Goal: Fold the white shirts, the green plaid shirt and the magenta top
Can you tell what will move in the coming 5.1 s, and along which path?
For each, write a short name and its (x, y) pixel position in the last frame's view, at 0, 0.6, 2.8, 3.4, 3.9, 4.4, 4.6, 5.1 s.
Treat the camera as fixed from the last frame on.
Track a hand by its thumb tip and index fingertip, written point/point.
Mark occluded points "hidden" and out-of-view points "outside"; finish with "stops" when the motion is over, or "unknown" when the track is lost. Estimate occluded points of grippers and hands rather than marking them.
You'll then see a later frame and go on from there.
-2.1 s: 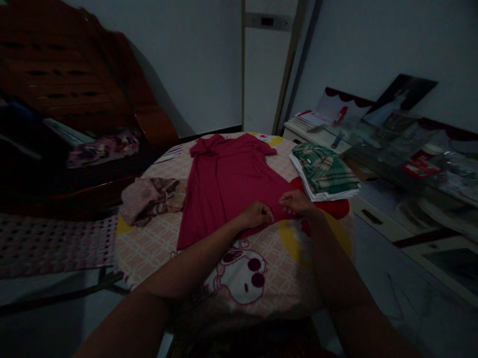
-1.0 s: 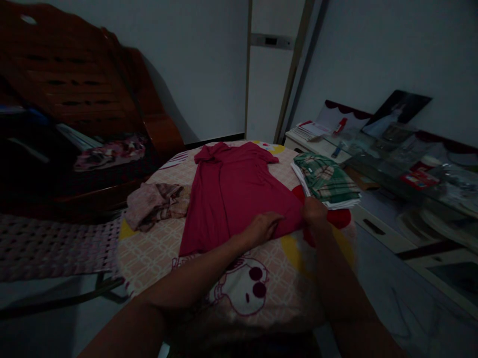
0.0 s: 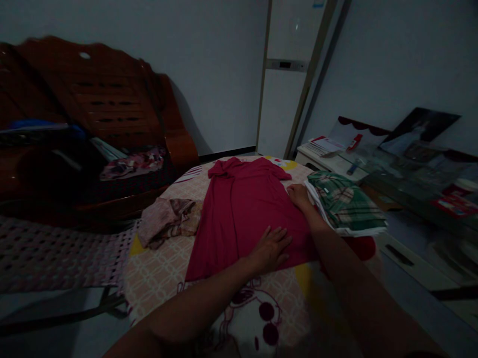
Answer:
left hand: (287, 258)/(292, 239) (289, 258)/(294, 240) (289, 256)/(294, 240) (289, 256)/(294, 239) (288, 256)/(294, 240) (265, 225)/(269, 225) (237, 194)/(240, 192) (234, 187)/(235, 181)
right hand: (289, 190)/(287, 192) (286, 182)/(288, 181) (300, 199)/(300, 199) (305, 201)/(305, 201) (309, 209)/(306, 209) (286, 222)/(281, 218) (253, 241)/(244, 238) (234, 260)/(232, 261)

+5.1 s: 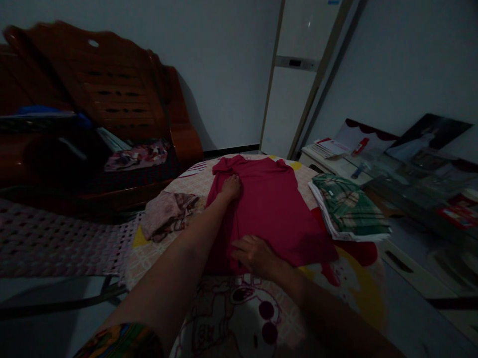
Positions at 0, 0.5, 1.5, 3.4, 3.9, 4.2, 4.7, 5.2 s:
magenta top: (258, 208) (257, 206) (257, 207) (246, 206) stops
left hand: (238, 184)/(239, 179) (243, 182)/(240, 172) (276, 194)/(279, 186) (267, 185)/(272, 176) unknown
right hand: (236, 257)/(233, 259) (238, 258)/(232, 259) (318, 222)/(315, 227) (272, 253)/(263, 245) (264, 256)/(255, 242) (264, 258)/(254, 250) (265, 245)/(261, 244) (290, 241)/(297, 247)

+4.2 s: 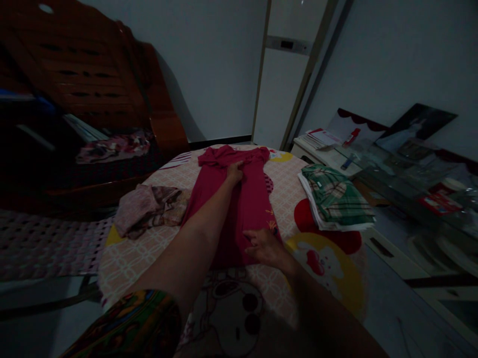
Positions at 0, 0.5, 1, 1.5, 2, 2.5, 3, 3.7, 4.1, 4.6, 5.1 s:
magenta top: (232, 199) (231, 199) (232, 201) (230, 200) (230, 202) (229, 202) (230, 195) (232, 183) (239, 194) (245, 212) (247, 217)
left hand: (242, 175)/(246, 162) (243, 178)/(248, 171) (253, 215)/(254, 199) (253, 222)/(257, 207) (234, 231)/(233, 233) (215, 268)/(229, 252) (201, 238)/(217, 236) (211, 212)/(223, 206) (216, 223)/(231, 222) (218, 259)/(224, 262) (211, 175)/(211, 169)
right hand: (250, 252)/(240, 243) (251, 239)/(247, 237) (277, 233)/(284, 239) (281, 245)/(288, 251) (263, 255)/(254, 247) (257, 256)/(245, 251) (261, 230)/(251, 227) (264, 211)/(258, 210) (285, 223)/(279, 227) (286, 250)/(286, 254) (278, 198)/(276, 200)

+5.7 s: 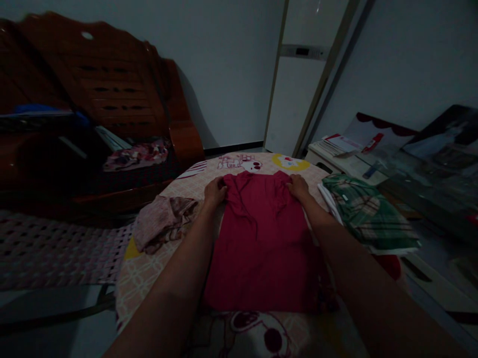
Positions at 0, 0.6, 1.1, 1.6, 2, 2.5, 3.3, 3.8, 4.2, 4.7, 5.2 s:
left hand: (226, 188)/(226, 179) (225, 173)/(227, 171) (238, 175)/(239, 175) (237, 170)/(237, 169) (248, 179)/(250, 175) (222, 184)/(223, 179) (223, 188)/(221, 183) (233, 178)/(234, 173) (233, 177)/(234, 172) (240, 191)/(242, 188) (240, 189)/(241, 188)
right hand: (286, 183)/(287, 178) (301, 179)/(298, 177) (289, 175)/(288, 176) (285, 172)/(281, 170) (281, 185)/(280, 186) (313, 194)/(310, 197) (307, 191)/(306, 190) (265, 211)/(260, 202) (261, 212)/(258, 204) (253, 207)/(249, 202) (268, 196)/(268, 199)

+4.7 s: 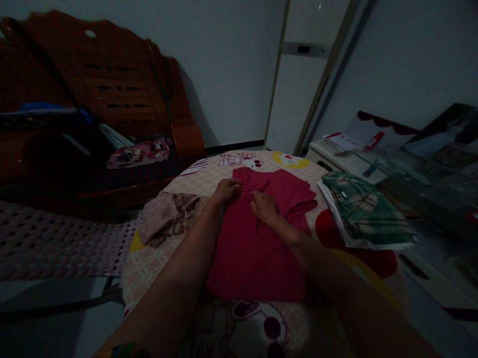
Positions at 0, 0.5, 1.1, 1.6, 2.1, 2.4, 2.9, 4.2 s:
left hand: (241, 187)/(243, 185) (240, 186)/(242, 185) (232, 173)/(232, 169) (236, 170)/(240, 169) (231, 171)/(231, 170) (237, 171)/(241, 167) (247, 184)/(242, 172) (252, 179)/(255, 176)
right hand: (253, 203)/(249, 198) (268, 192)/(268, 196) (270, 181)/(269, 183) (266, 181)/(267, 183) (270, 180)/(270, 179) (269, 186)/(266, 189) (261, 203)/(262, 206) (315, 194)/(311, 192)

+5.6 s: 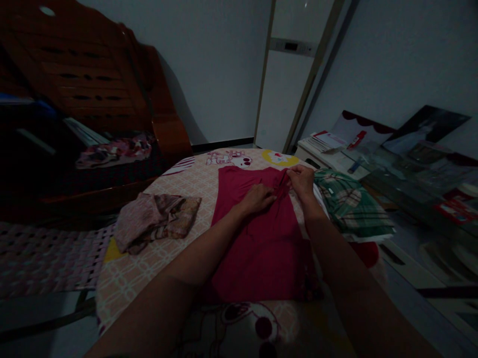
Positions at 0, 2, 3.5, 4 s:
left hand: (276, 198)/(271, 203) (250, 189)/(253, 184) (249, 181)/(251, 183) (249, 176)/(253, 176)
right hand: (288, 171)/(285, 171) (287, 170)/(283, 167) (275, 201)/(277, 201) (271, 205)/(269, 205)

